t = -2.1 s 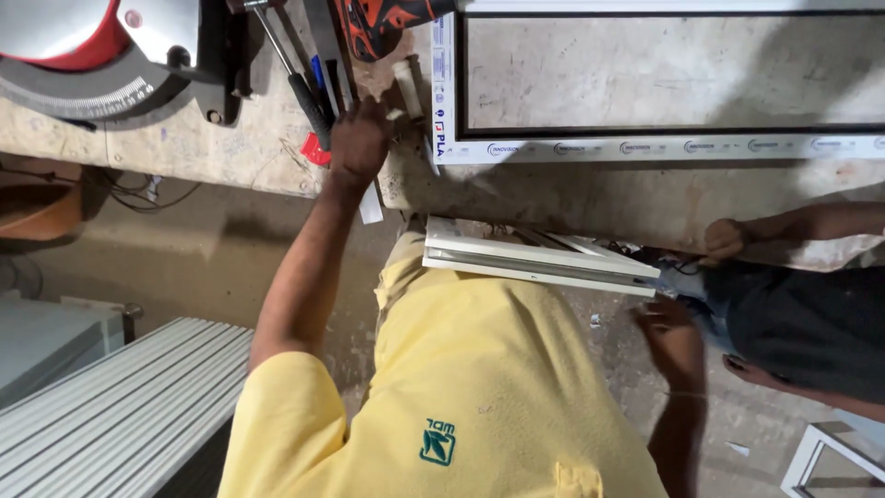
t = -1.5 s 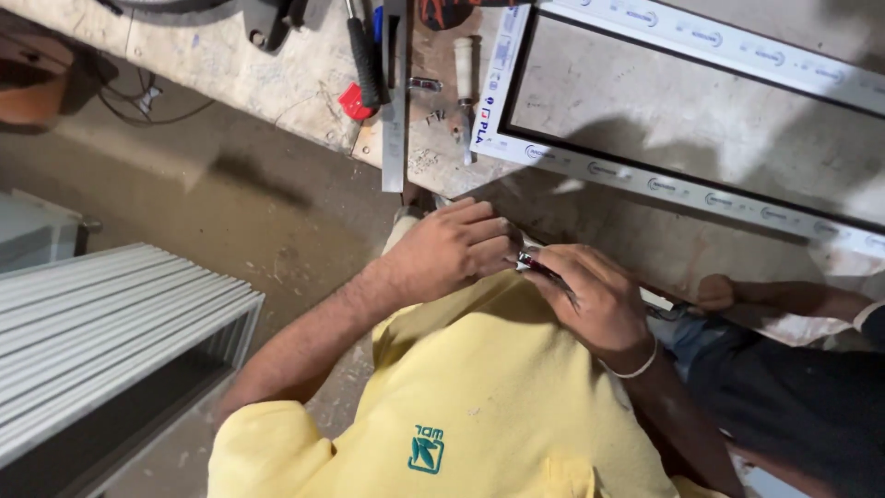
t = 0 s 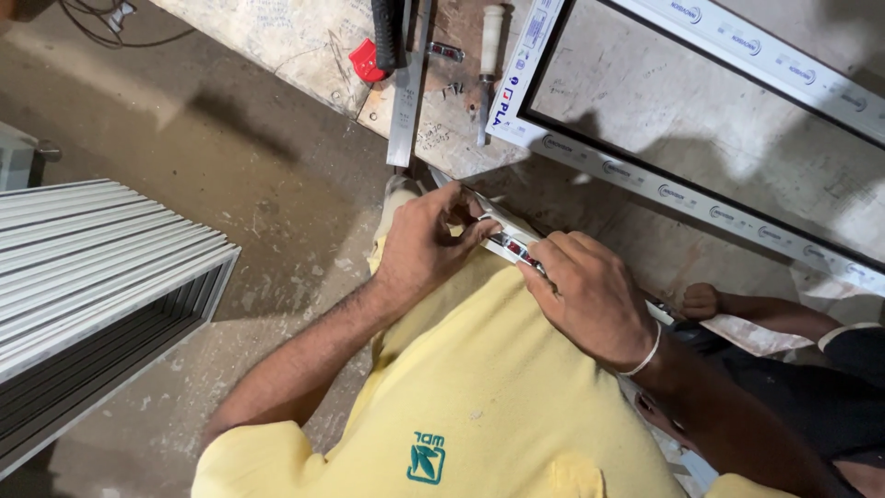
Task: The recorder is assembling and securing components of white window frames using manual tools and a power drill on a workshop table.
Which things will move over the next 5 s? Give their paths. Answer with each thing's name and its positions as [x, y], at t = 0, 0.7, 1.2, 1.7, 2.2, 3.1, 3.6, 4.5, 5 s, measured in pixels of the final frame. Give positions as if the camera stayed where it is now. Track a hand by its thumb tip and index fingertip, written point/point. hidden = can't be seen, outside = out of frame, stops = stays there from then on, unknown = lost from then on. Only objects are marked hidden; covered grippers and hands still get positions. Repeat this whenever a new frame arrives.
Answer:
narrow white window sash: [532, 253] [538, 255] [560, 270] [546, 253] [561, 271] [570, 264] [556, 260] [544, 258] [539, 252]
metal roller with red wheels: [514, 248] [507, 244] [526, 244] [534, 233] [512, 238] stops
metal roller with red wheels: [445, 51] [445, 51] [445, 51] [445, 51] [445, 51] [674, 298] [652, 324] [625, 310] [638, 318]
left hand: [496, 226]/[472, 213] [498, 228]/[474, 213] [502, 212]/[504, 216] [489, 231]/[487, 228] [470, 128]/[476, 117] [613, 291]/[659, 279] [613, 295]/[597, 269] [605, 300]/[585, 274] [606, 309]/[560, 287]
right hand: [526, 269]/[537, 258] [521, 274]/[527, 250] [536, 255]/[542, 235] [529, 249]/[528, 216] [583, 256]/[585, 213] [659, 324]/[700, 297] [642, 340]/[657, 319] [623, 330]/[637, 317] [651, 341]/[646, 303]

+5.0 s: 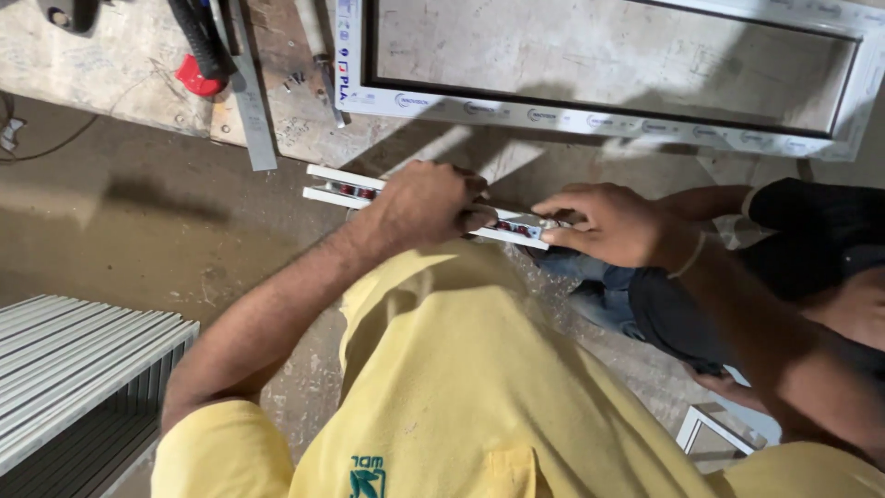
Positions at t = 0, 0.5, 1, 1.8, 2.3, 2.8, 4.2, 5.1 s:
narrow white window sash: [426, 208] [415, 211] [417, 216] [411, 212] [429, 212] [416, 219] [440, 191] [436, 185]
red-faced mallet with black grip: [191, 22] [191, 22] [191, 22] [191, 22] [191, 22] [179, 9] [576, 294] [558, 262]
left hand: [490, 232]/[448, 230] [487, 237]/[438, 228] [484, 226]/[450, 228] [483, 239]/[483, 230] [438, 192]/[435, 180] [217, 43]/[176, 30] [474, 231]/[508, 211] [477, 222]/[510, 207]
right hand: [546, 247]/[537, 215] [534, 248]/[521, 216] [532, 247]/[522, 221] [521, 239]/[515, 220] [539, 226]/[528, 195] [622, 212]/[623, 200] [568, 305]/[600, 261] [563, 282]/[581, 255]

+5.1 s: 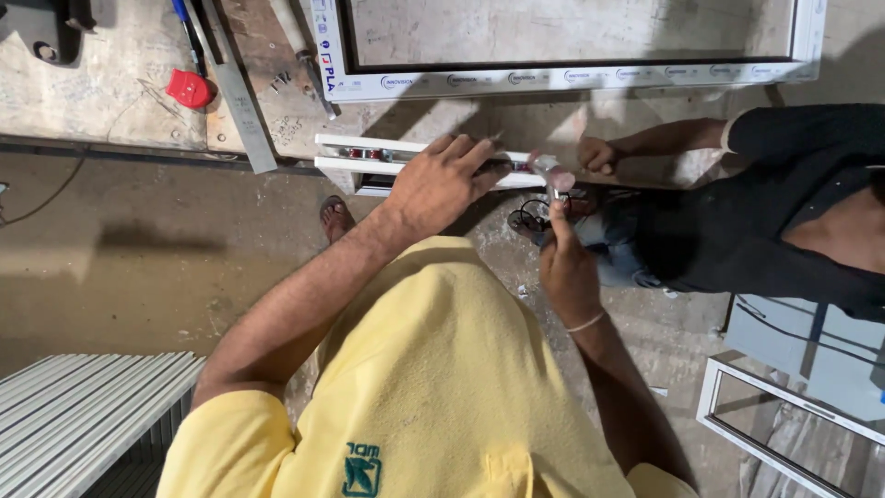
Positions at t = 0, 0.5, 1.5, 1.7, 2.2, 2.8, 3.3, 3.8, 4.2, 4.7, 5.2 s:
narrow white window sash: [431, 163] [436, 163] [438, 165] [438, 165] [435, 163] [448, 169] [468, 184] stops
red-faced mallet with black grip: [557, 214] [557, 205] [551, 226] [570, 223] [547, 219] [500, 206] [458, 214] [430, 222] [473, 276] [430, 231] [441, 220]
left hand: [475, 191]/[504, 173] [476, 189]/[504, 171] [485, 189]/[482, 170] [485, 192]/[486, 167] [486, 194]/[489, 171] [373, 182]/[326, 110] [391, 201]/[374, 161] [386, 205]/[374, 163] [385, 202]/[372, 159] [389, 199]/[376, 159] [389, 195]/[375, 153]
right hand: [564, 235]/[578, 204] [550, 237]/[559, 209] [545, 241]/[555, 217] [547, 245]/[555, 223] [549, 235]/[552, 211] [503, 229]/[499, 196] [461, 251]/[461, 220] [427, 248]/[435, 227] [457, 271]/[456, 260] [426, 245]/[434, 228] [435, 247]/[448, 224]

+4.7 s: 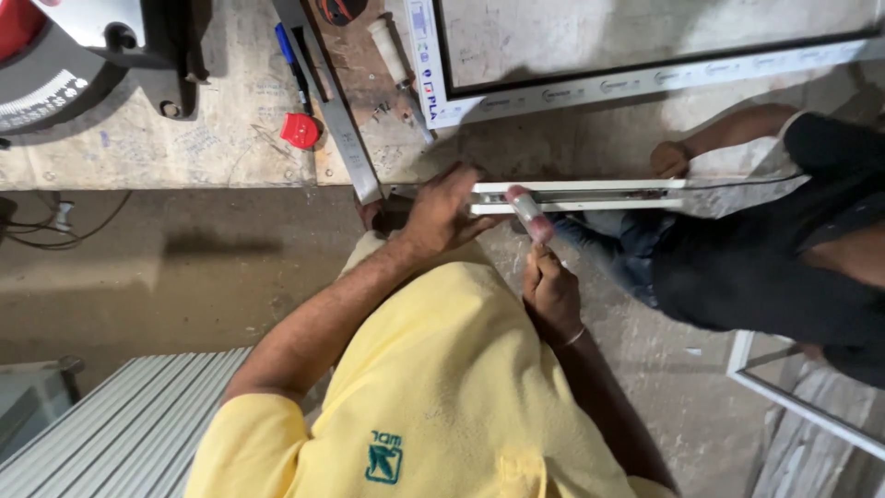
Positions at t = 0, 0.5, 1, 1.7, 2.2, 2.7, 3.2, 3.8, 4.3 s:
narrow white window sash: [577, 196] [572, 193] [574, 189] [537, 179] [504, 191] [521, 197] [529, 203] [533, 214] [488, 217]
red-faced mallet with black grip: [541, 250] [556, 241] [567, 247] [747, 196] [661, 169] [626, 165] [703, 148] [688, 227] [659, 222]
left hand: [496, 219]/[486, 182] [492, 213]/[479, 175] [492, 217]/[480, 178] [570, 211]/[570, 182] [563, 209]/[583, 188] [580, 208]/[584, 177] [344, 81]/[330, 79] [530, 182]/[514, 161] [584, 240]/[597, 215]
right hand: [527, 258]/[538, 244] [541, 262]/[555, 240] [547, 262]/[558, 245] [727, 214]/[733, 191] [653, 191]/[661, 169] [629, 196]/[633, 161] [680, 169]/[684, 155] [687, 224]/[671, 229] [667, 230]/[658, 200]

